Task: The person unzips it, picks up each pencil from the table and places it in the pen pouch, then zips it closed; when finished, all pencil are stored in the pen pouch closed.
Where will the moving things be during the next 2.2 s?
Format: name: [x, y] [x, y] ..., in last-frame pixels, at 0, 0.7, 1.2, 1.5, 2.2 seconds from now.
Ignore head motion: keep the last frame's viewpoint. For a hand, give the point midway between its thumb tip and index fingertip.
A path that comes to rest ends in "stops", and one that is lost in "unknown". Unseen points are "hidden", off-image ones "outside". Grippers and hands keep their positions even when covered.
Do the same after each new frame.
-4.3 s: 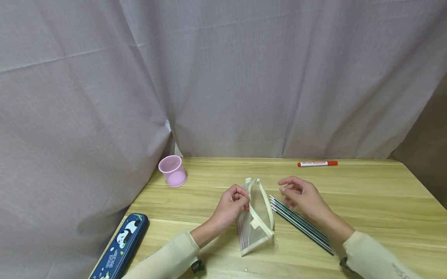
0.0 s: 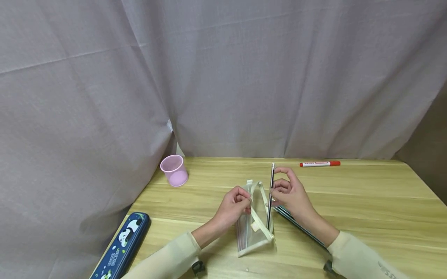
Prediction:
black striped pencil: [270, 197] [264, 207] [261, 210] [259, 210] hidden
right hand: [278, 181] [270, 195] [267, 198] [265, 198] [269, 194]

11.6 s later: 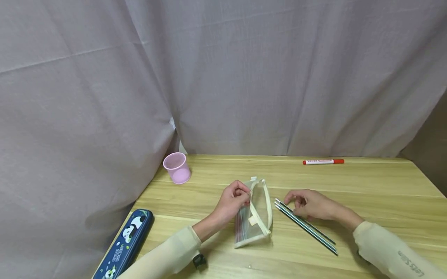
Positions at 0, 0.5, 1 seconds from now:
black striped pencil: [305, 221] [309, 220] [308, 211]

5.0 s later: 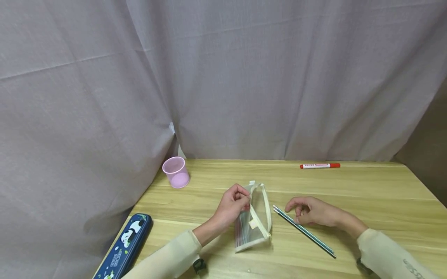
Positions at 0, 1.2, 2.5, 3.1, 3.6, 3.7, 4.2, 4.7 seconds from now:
teal pencil: [304, 229] [309, 227] [290, 192] [278, 195] [270, 201] [269, 202] [264, 207] [258, 209]
right hand: [297, 215] [303, 217] [292, 184] [288, 185] [278, 194] [276, 195] [271, 200] [265, 203]

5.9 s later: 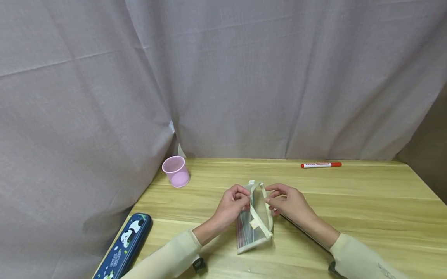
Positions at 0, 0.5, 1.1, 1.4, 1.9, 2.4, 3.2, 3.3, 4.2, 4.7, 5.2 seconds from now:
black striped pencil: [305, 233] [305, 233] [305, 233] [305, 233] [307, 232] [307, 232] [285, 200] [283, 197] [265, 204] [262, 207] [263, 208]
right hand: [272, 194] [292, 202] [299, 218] [299, 221] [297, 222] [296, 221] [289, 186] [289, 184] [271, 198] [268, 201] [269, 202]

